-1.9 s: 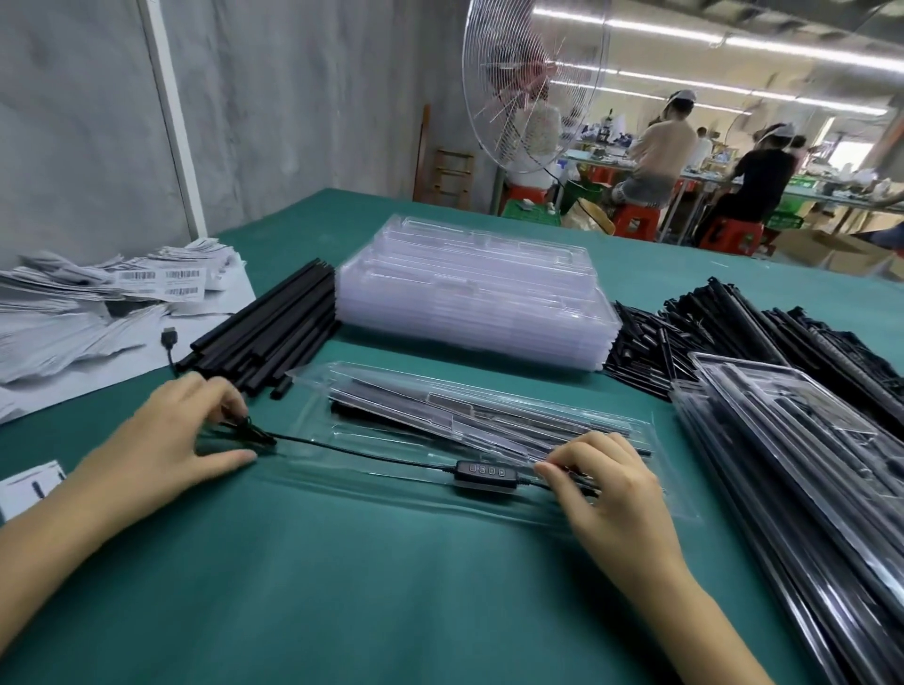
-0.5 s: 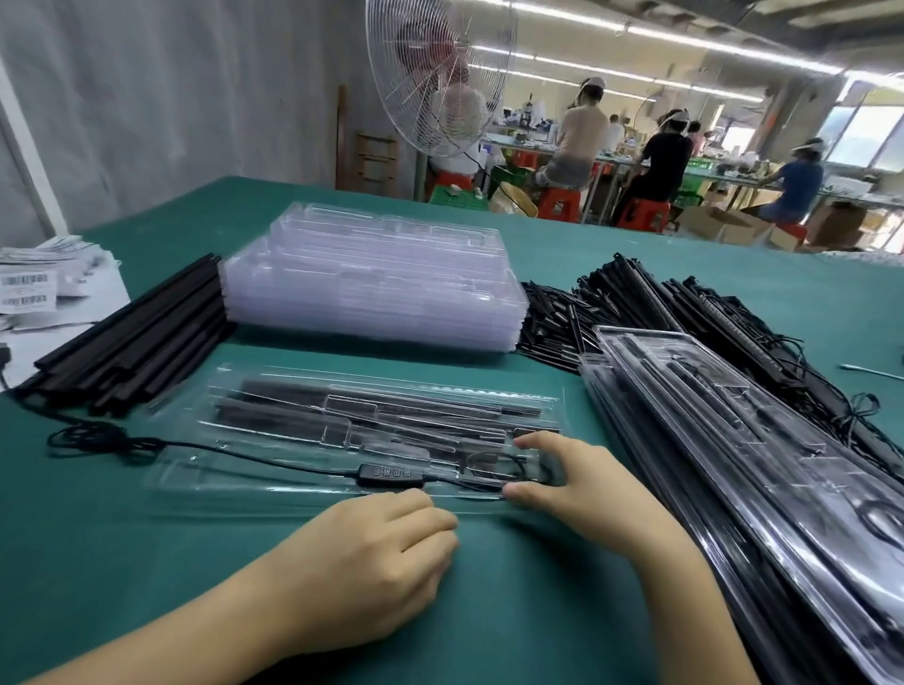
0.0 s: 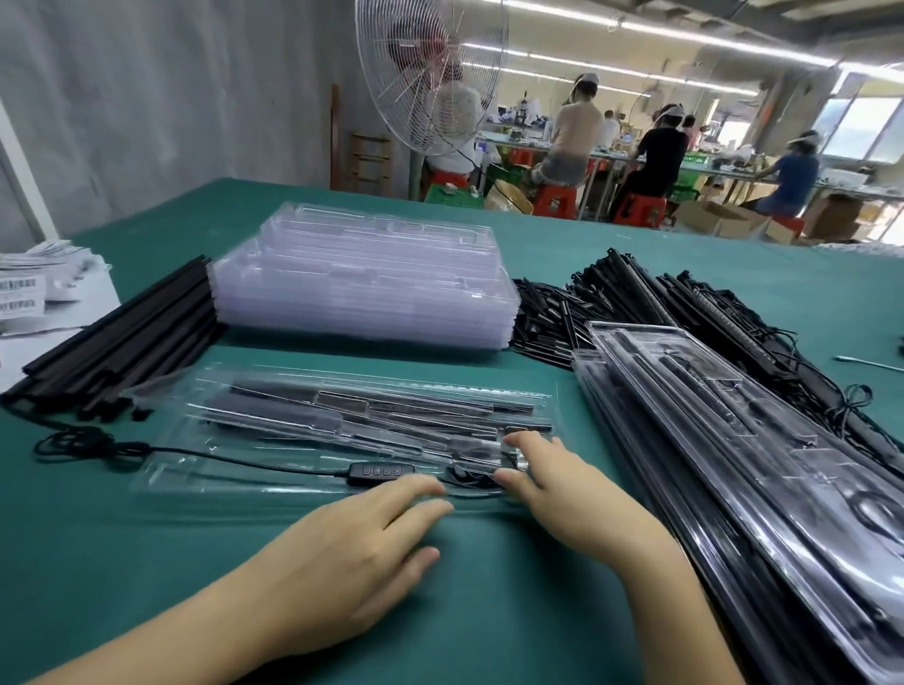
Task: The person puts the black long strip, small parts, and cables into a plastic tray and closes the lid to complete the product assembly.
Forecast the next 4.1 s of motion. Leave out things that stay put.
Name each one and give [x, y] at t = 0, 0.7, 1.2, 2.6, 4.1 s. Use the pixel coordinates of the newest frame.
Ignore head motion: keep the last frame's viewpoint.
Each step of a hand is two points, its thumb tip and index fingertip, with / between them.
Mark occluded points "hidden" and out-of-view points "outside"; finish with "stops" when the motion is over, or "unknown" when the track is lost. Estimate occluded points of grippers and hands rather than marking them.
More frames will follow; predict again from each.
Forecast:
left hand: [441, 531]/[439, 517] [477, 502]/[476, 433] [495, 516]/[480, 436] [383, 483]/[401, 399] [376, 480]/[392, 444]
right hand: [495, 458]/[498, 433] [490, 462]/[498, 434] [489, 464]/[498, 430] [466, 497]/[475, 435] [384, 452]/[380, 465]

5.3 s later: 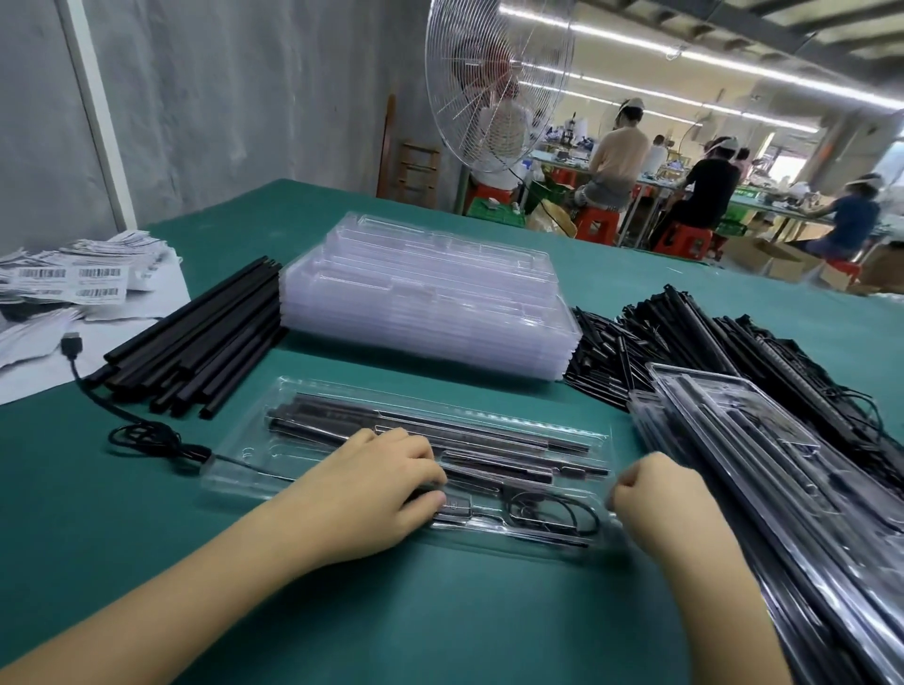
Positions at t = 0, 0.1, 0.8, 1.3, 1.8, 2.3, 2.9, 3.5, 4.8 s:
black USB cable with inline controller: [449, 508] [454, 505] [441, 502] [447, 502] [457, 504] [465, 513] [436, 504] stops
left hand: [455, 486]/[455, 479] [458, 496]/[460, 476] [494, 512]/[432, 505] [497, 506]/[436, 503] [514, 523]/[434, 512] [511, 534]/[449, 501] [405, 451]/[449, 458] [408, 466]/[454, 459] [372, 450]/[429, 454]
right hand: [630, 489]/[611, 496] [633, 503]/[607, 514] [607, 484]/[608, 497] [623, 495]/[602, 500] [625, 496]/[618, 506] [631, 490]/[606, 492] [582, 444]/[550, 442] [464, 468]/[435, 471] [508, 460]/[471, 473]

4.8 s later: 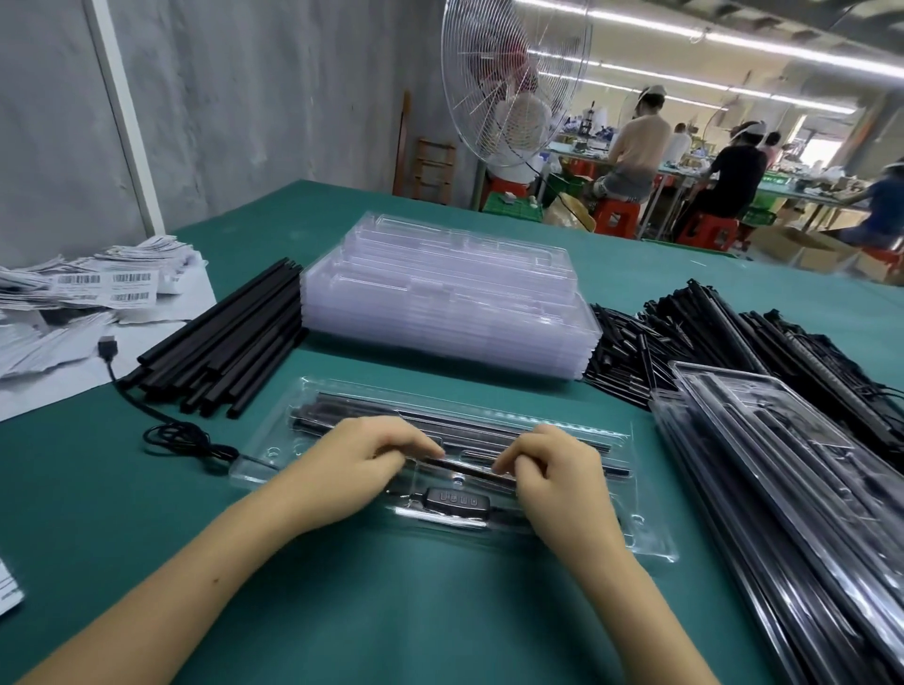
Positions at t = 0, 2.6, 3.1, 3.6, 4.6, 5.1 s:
clear plastic clamshell tray with black parts: [455, 463] [853, 515] [845, 518] [811, 474] stops
left hand: [392, 451]/[449, 455] outside/[808, 461] [881, 528]/[815, 473] [545, 430]/[559, 428] [415, 278]/[428, 290] [404, 269]/[434, 289]

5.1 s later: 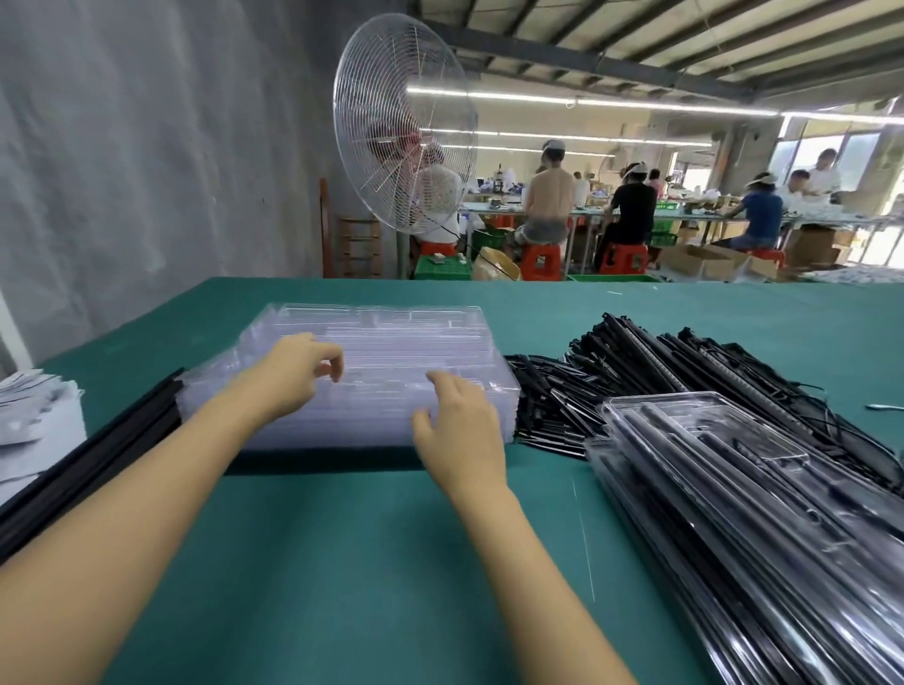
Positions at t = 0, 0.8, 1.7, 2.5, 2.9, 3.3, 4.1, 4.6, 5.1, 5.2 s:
clear plastic clamshell tray: [360, 379] [358, 363] [348, 147] [320, 637] [336, 622] [322, 648] [345, 628] stops
long black rod: hidden hidden hidden hidden hidden [49, 507] [277, 406] [355, 502] [363, 580] [378, 599]
left hand: [295, 364]/[330, 380] [352, 377]/[343, 358] [300, 159]/[297, 165] outside outside [80, 538]/[43, 529] [75, 491]/[84, 517] [184, 545]/[199, 545] [182, 614]/[190, 592] [193, 617]/[194, 609]
right hand: [427, 403]/[430, 365] [421, 413]/[432, 392] [376, 398]/[415, 371] [561, 489]/[569, 506] [440, 513]/[463, 502] [433, 512]/[450, 503] [517, 405]/[490, 411] [522, 466]/[515, 475] [539, 559]/[540, 565] [550, 560]/[548, 569]

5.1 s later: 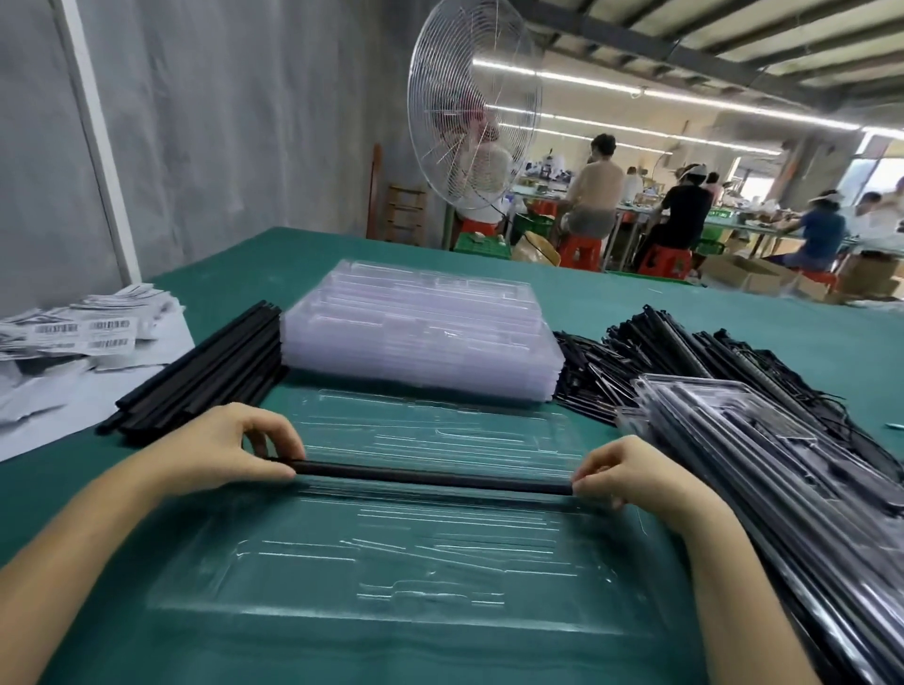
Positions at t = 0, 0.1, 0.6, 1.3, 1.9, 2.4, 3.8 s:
long black rod: [431, 479] [441, 495] [423, 497] [428, 488] [418, 489] [410, 493] [420, 492]
short black pointed spike: hidden hidden hidden hidden [615, 339] [477, 522] [495, 549]
left hand: [295, 478]/[305, 461] [302, 482]/[308, 473] [292, 486]/[298, 480] [301, 471]/[294, 476] [303, 537]/[306, 475] [323, 519]/[347, 484] [445, 544]/[461, 538]
right hand: [572, 489]/[573, 492] [581, 492]/[579, 497] [555, 509]/[564, 502] [599, 381]/[604, 370] [611, 343]/[627, 327] [509, 516]/[531, 498] [528, 540]/[541, 540]

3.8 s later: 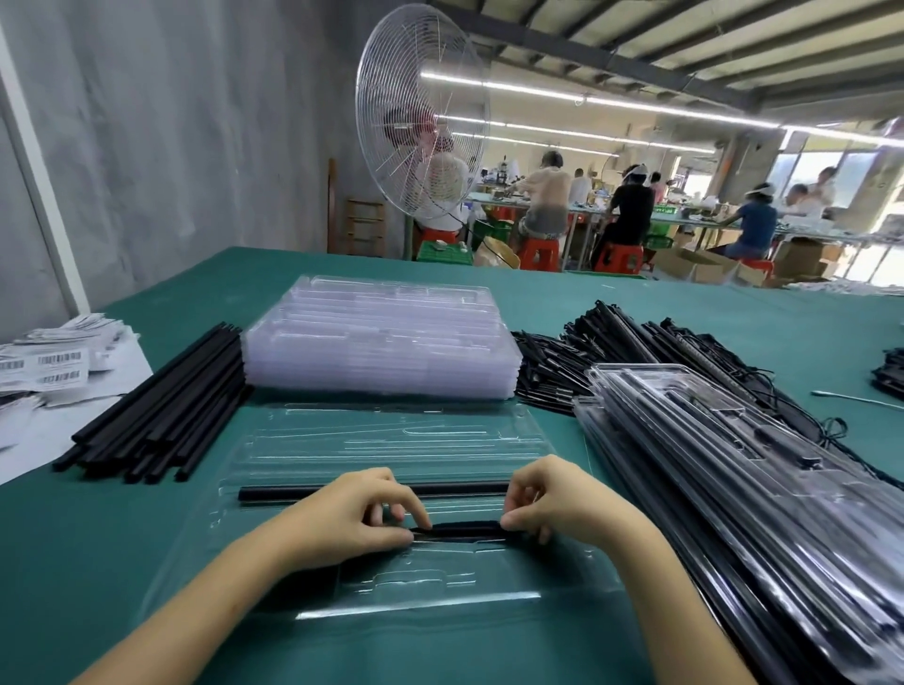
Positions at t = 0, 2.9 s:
left hand: [419, 535]/[433, 527] [359, 302]/[360, 315]
right hand: [497, 523]/[509, 521] [376, 301]/[360, 326]

